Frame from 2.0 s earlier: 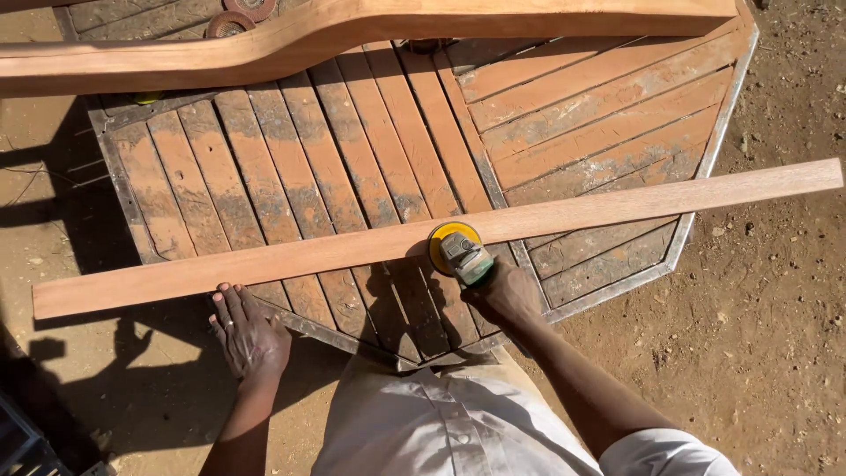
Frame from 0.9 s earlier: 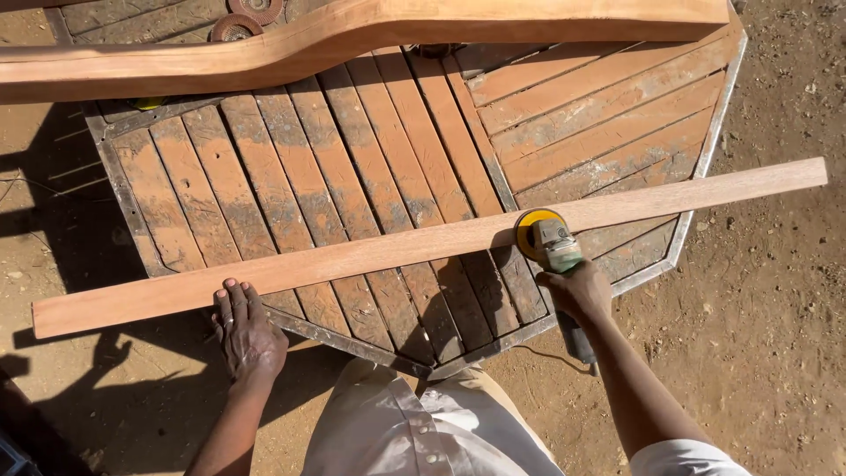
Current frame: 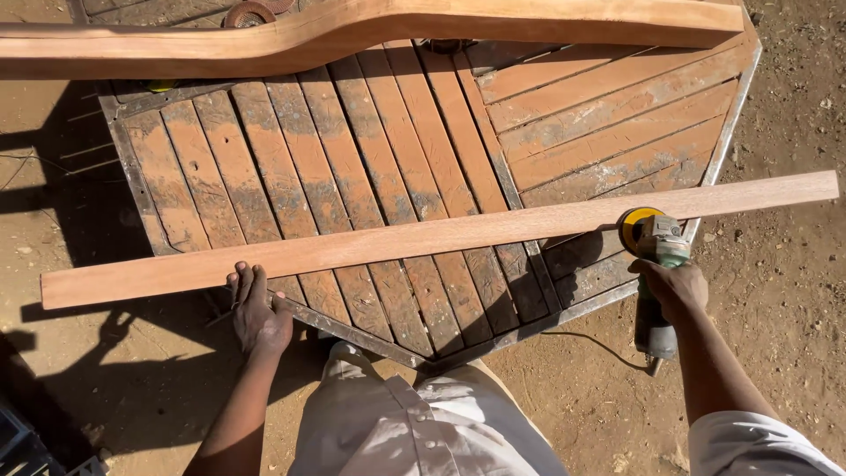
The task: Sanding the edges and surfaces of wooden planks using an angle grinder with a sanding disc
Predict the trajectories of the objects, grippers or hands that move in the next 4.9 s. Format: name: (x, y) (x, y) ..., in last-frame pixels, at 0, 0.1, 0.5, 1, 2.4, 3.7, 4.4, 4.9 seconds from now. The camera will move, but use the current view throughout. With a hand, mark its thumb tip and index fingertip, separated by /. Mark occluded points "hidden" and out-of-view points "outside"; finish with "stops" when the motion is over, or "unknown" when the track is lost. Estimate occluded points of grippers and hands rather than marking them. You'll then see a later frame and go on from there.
long straight wooden plank: (440, 237) (460, 234) (454, 236) (445, 237) (444, 223) (437, 220) (494, 210) (460, 215)
angle grinder with yellow sanding disc: (664, 262) (624, 265) (342, 288) (369, 290) (400, 290) (398, 332) (393, 343) (241, 325)
left hand: (277, 295)/(257, 267) (272, 299)/(259, 267) (194, 306)/(182, 272) (60, 284)/(76, 289) (157, 155)/(181, 152) (174, 285)/(187, 228) (206, 290)/(210, 293) (113, 271)/(148, 310)
right hand: (632, 266)/(662, 279) (596, 273)/(621, 280) (330, 313)/(359, 292) (346, 303)/(375, 303) (372, 290)/(407, 312) (367, 330)/(402, 353) (354, 346)/(397, 363) (220, 351)/(261, 327)

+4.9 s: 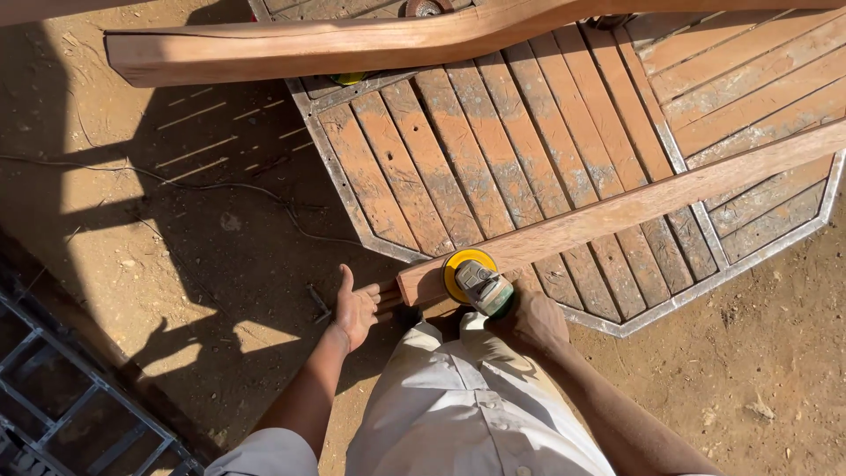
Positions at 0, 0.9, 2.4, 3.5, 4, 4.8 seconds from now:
angle grinder with yellow sanding disc: (496, 299) (552, 273) (558, 287) (642, 267) (465, 296) (639, 245)
left hand: (339, 262)/(367, 297) (334, 241)/(398, 267) (341, 242)/(391, 272) (348, 239)/(390, 272) (338, 236)/(398, 272) (410, 245)/(383, 264)
right hand: (487, 323)/(509, 300) (527, 295)/(549, 285) (543, 303)/(566, 298) (612, 272)/(639, 283) (488, 307)/(483, 290) (619, 262)/(646, 258)

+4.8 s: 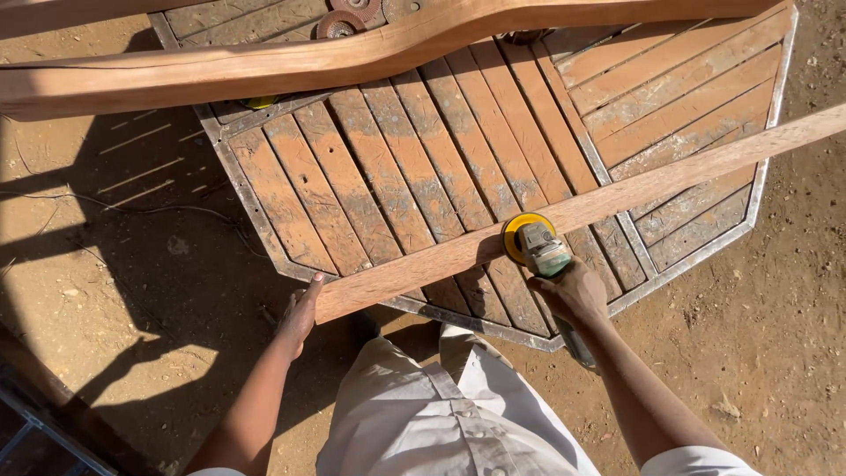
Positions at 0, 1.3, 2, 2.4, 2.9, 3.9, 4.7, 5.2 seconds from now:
long straight wooden plank: (654, 184) (621, 194) (633, 191) (639, 187) (641, 192) (637, 192) (609, 199) (603, 203)
angle grinder with yellow sanding disc: (550, 262) (521, 277) (591, 248) (545, 265) (578, 263) (484, 283) (513, 294) (421, 298)
left hand: (324, 270)/(308, 289) (394, 241)/(361, 228) (412, 279)/(384, 234) (355, 314)/(322, 264) (335, 324)/(319, 282) (343, 323)/(323, 281) stops
right hand: (529, 280)/(559, 274) (552, 289)/(547, 273) (588, 271)/(603, 254) (539, 291)/(556, 270) (546, 282)/(571, 278) (467, 304)/(494, 288) (491, 315)/(514, 310) (452, 297)/(454, 292)

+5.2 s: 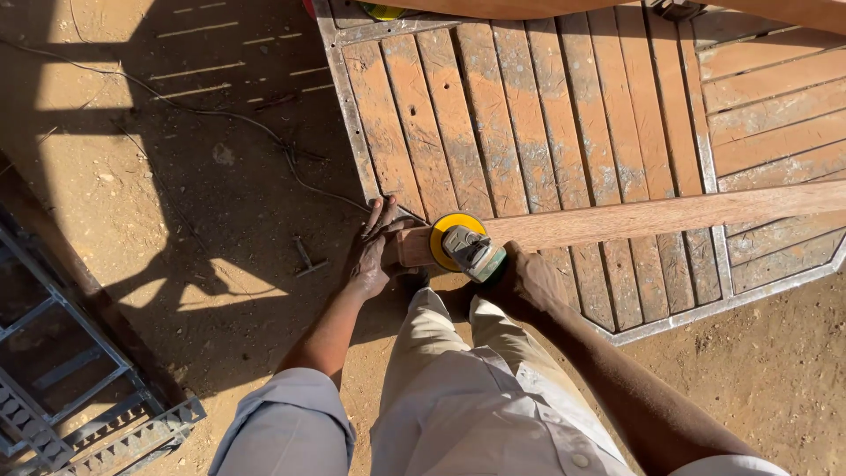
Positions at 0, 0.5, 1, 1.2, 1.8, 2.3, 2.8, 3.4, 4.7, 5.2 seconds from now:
long straight wooden plank: (764, 204) (758, 211) (734, 216) (731, 217) (748, 210) (763, 205) (714, 203) (613, 236) (575, 232) (576, 229)
angle grinder with yellow sanding disc: (486, 263) (569, 253) (509, 245) (578, 266) (518, 263) (715, 319) (734, 362) (754, 339) (739, 260) (643, 271)
left hand: (419, 270)/(413, 218) (420, 271)/(414, 216) (407, 260)/(410, 212) (419, 268)/(411, 214) (410, 266)/(408, 218) (437, 264)/(393, 206) (604, 226)/(613, 192) (467, 284)/(464, 244) (437, 284)/(428, 243) (435, 283)/(418, 242)
right hand: (521, 269)/(520, 265) (540, 276)/(568, 261) (549, 248)/(542, 237) (590, 302)/(594, 275) (499, 280)/(532, 264) (682, 319)/(695, 334) (703, 366)/(710, 373) (721, 335)/(741, 345) (713, 280)/(735, 269) (637, 299)/(655, 279)

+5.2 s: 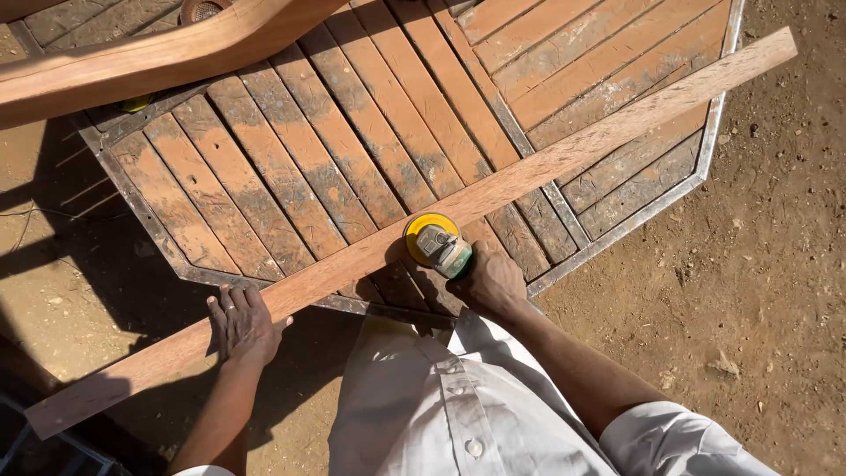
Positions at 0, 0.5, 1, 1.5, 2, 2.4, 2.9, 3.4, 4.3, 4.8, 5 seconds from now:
long straight wooden plank: (426, 225) (423, 226) (414, 233) (417, 232) (372, 262) (378, 254) (391, 256) (396, 248) (386, 256) stops
angle grinder with yellow sanding disc: (453, 259) (538, 226) (543, 208) (638, 220) (591, 244) (489, 226) (737, 153) (511, 216) (642, 162) (656, 166) (793, 121)
left hand: (289, 324)/(254, 293) (288, 323)/(254, 291) (321, 307)/(284, 266) (393, 269)/(384, 236) (340, 303)/(325, 270) (403, 273)/(380, 241) (402, 275)/(376, 247) (401, 271)/(376, 242) (400, 275)/(369, 244) stops
right hand: (451, 289)/(471, 262) (518, 245)/(551, 237) (523, 231)/(554, 216) (608, 224)/(635, 229) (561, 257)/(590, 255) (486, 254)/(507, 229) (701, 160)/(734, 169) (543, 220)/(539, 206) (630, 184)/(657, 166) (647, 187)/(667, 169) (755, 134)/(775, 138)

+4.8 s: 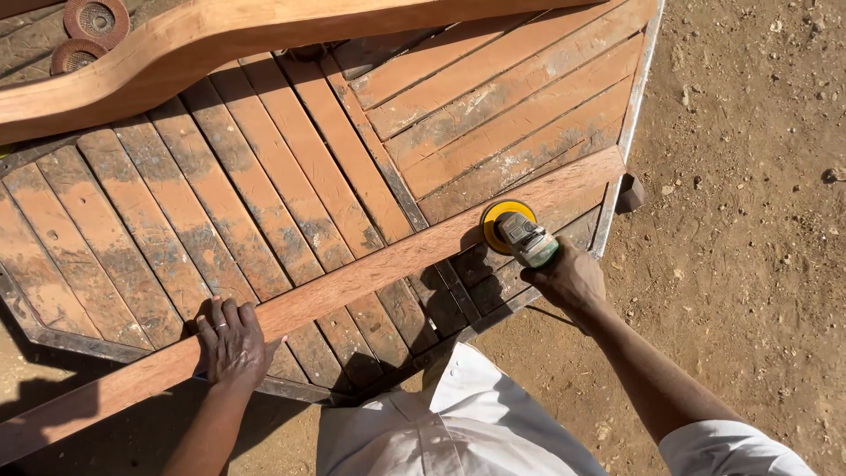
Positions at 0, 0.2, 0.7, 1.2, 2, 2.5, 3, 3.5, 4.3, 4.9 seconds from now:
long straight wooden plank: (270, 321) (267, 321) (265, 322) (264, 323) (258, 284) (249, 302) (244, 302) (257, 300) (272, 292) (266, 296)
angle grinder with yellow sanding disc: (537, 250) (668, 216) (440, 278) (689, 200) (611, 260) (476, 256) (332, 304) (645, 207) (615, 221) (666, 187)
left hand: (282, 341)/(248, 306) (280, 344)/(248, 307) (278, 343)/(242, 308) (279, 345)/(246, 313) (296, 295)/(280, 260) (246, 328)/(212, 288) (190, 375)/(123, 342) (333, 320)/(295, 279) (292, 309)/(291, 271) (323, 323)/(299, 278)
right hand: (525, 273)/(550, 253) (635, 225)/(654, 230) (476, 270)/(470, 259) (658, 207)/(687, 217) (570, 269)/(603, 270) (457, 284)/(485, 267) (366, 309)/(363, 291) (613, 214)/(642, 221) (590, 241)/(611, 232) (629, 198)/(661, 207)

